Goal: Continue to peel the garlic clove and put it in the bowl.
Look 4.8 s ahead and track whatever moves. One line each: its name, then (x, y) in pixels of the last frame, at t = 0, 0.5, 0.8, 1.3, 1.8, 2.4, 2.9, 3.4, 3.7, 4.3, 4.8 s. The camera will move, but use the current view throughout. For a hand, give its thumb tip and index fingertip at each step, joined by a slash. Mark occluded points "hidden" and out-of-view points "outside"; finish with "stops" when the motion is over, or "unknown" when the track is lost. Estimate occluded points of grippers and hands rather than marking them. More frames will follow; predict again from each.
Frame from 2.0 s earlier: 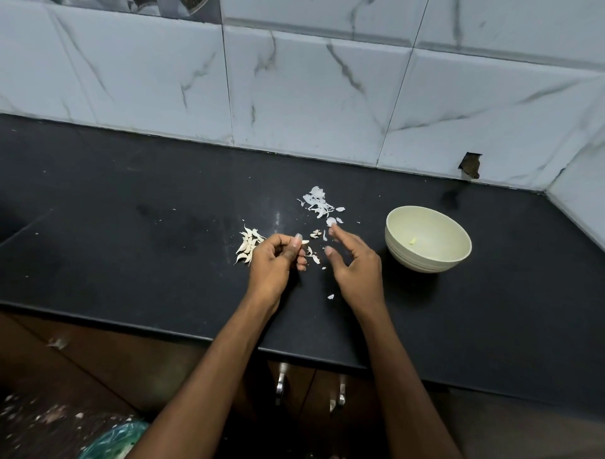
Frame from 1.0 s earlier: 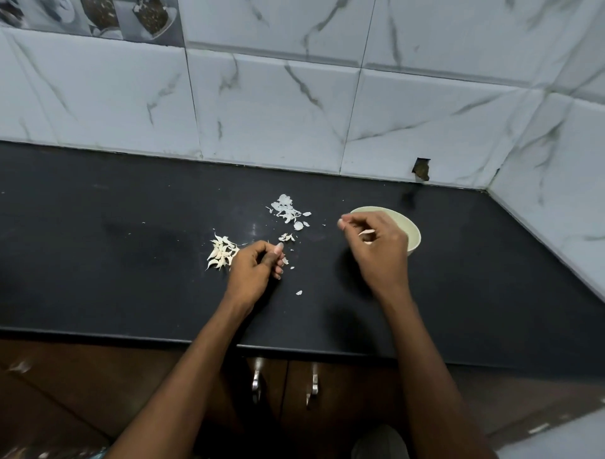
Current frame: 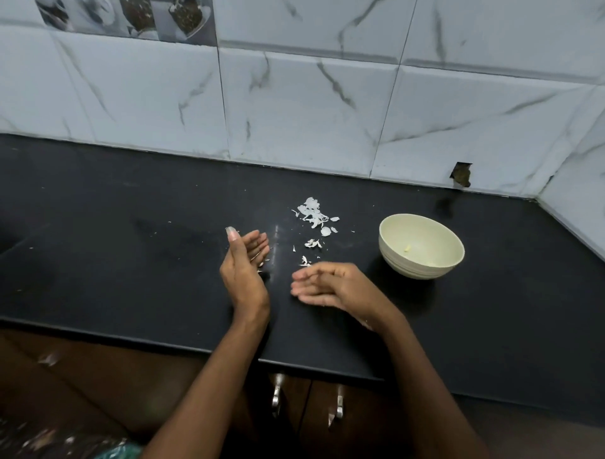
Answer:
garlic clove: hidden hidden hidden hidden hidden hidden (265, 247) (316, 252) (313, 254) (311, 260) (311, 262)
pile of unpeeled garlic cloves: (261, 265) (261, 263) (257, 267) (240, 258) stops
loose garlic skins: (309, 254) (312, 226) (320, 230) stops
left hand: (229, 234)/(260, 235) (226, 233)/(260, 236) (223, 235)/(257, 239) (191, 236)/(227, 246) (233, 258)/(231, 256) (222, 249)/(227, 252) (253, 249)/(259, 251) (311, 260)/(314, 255) (308, 259)/(310, 257) (310, 267)/(314, 262) (310, 270)/(314, 270)
right hand: (318, 282)/(297, 281) (321, 204)/(305, 222) (320, 246)/(311, 296) (273, 250)/(271, 245) (256, 266)/(248, 259) (268, 255)/(265, 248) (275, 256)/(275, 237) (322, 261)/(321, 253) (317, 263)/(316, 253) (316, 269)/(312, 260) (316, 271)/(312, 262)

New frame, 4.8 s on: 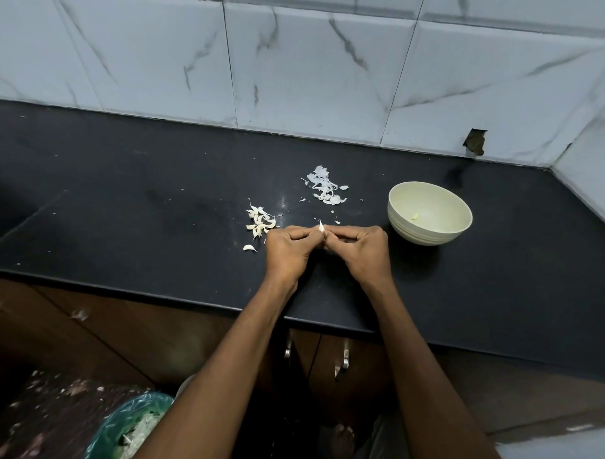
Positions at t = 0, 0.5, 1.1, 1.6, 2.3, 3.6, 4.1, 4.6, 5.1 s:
left hand: (321, 235)/(324, 235) (318, 220)/(321, 220) (321, 226)/(321, 223) (320, 231)/(322, 231) (317, 234)/(320, 229) (319, 228)/(322, 232) (318, 231)/(321, 232) (318, 228)/(320, 227) (318, 235)/(325, 231)
right hand: (326, 236)/(323, 227) (331, 228)/(331, 216) (329, 229)/(327, 221) (327, 233)/(324, 224) (327, 233)/(325, 230) (327, 234)/(327, 227) (324, 237)/(323, 231) (326, 232)/(324, 227) (328, 237)/(322, 235)

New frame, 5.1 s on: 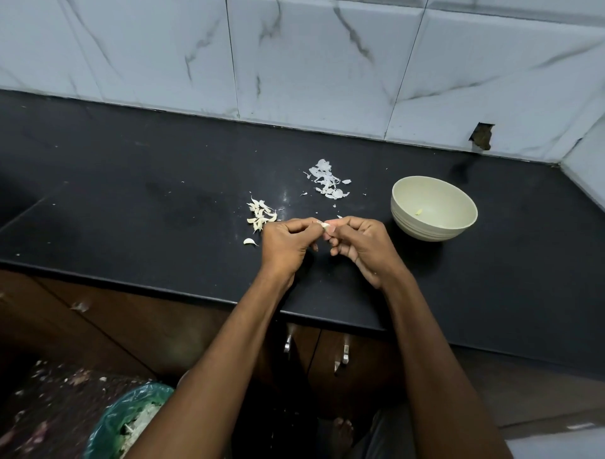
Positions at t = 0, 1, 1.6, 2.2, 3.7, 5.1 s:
garlic clove: (325, 224) (332, 219) (331, 223) (328, 227) (337, 216) (327, 225)
left hand: (320, 229)/(327, 225) (318, 222)/(321, 222) (325, 228)/(327, 231) (323, 231)/(326, 231) (329, 220)/(333, 213) (324, 227)/(323, 226)
right hand: (329, 232)/(324, 230) (337, 223)/(329, 219) (336, 224)/(330, 221) (334, 223)/(329, 221) (342, 214)/(332, 220) (329, 227)/(328, 237)

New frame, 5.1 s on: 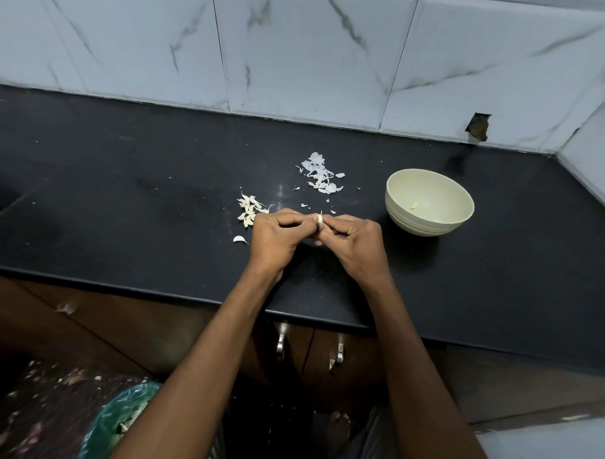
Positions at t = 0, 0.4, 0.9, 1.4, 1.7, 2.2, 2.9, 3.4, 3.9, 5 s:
garlic clove: (320, 221) (316, 218) (319, 215) (315, 216) (315, 220) (309, 212) (314, 213) (319, 219) (321, 219) (325, 212)
left hand: (316, 223)/(315, 222) (312, 219)/(312, 221) (313, 216)/(312, 211) (311, 219)/(312, 210) (311, 221)/(315, 212) (304, 214)/(308, 207) (308, 219)/(308, 210) (315, 223)/(311, 210) (314, 225)/(314, 214) (311, 221)/(312, 212)
right hand: (321, 223)/(321, 233) (322, 225)/(311, 216) (323, 219)/(318, 210) (328, 218)/(324, 214) (329, 215)/(327, 212) (342, 214)/(337, 208) (323, 222)/(323, 210) (322, 223)/(323, 217) (327, 225)/(326, 220) (327, 220)/(327, 211)

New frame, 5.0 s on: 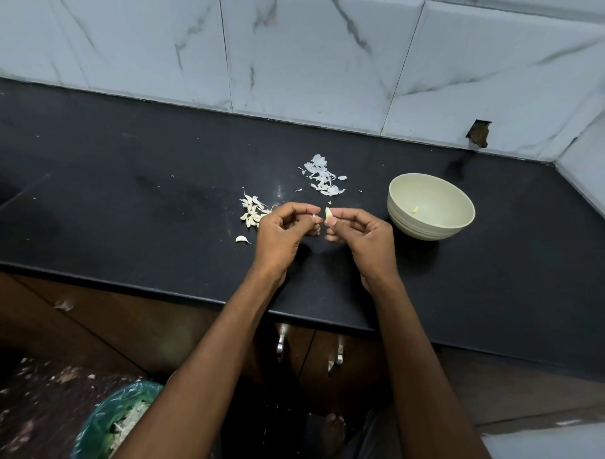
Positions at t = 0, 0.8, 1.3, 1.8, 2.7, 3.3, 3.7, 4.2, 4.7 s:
garlic clove: (328, 214) (322, 218) (323, 220) (325, 220) (326, 221) (324, 220) (323, 219) (317, 228) (318, 227)
right hand: (330, 222)/(330, 213) (329, 221)/(327, 212) (328, 222)/(324, 212) (332, 223)/(326, 217) (333, 223)/(327, 220) (332, 222)/(328, 218) (330, 226)/(327, 220) (322, 229)/(316, 225) (323, 230)/(321, 233)

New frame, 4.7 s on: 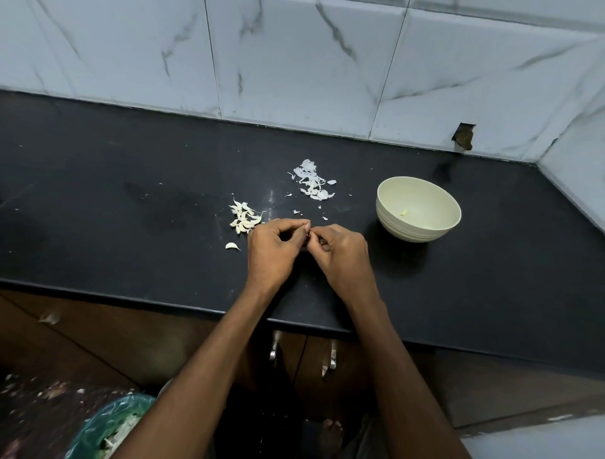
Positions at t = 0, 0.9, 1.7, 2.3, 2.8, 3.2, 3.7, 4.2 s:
right hand: (313, 235)/(311, 238) (316, 231)/(313, 232) (314, 227)/(311, 220) stops

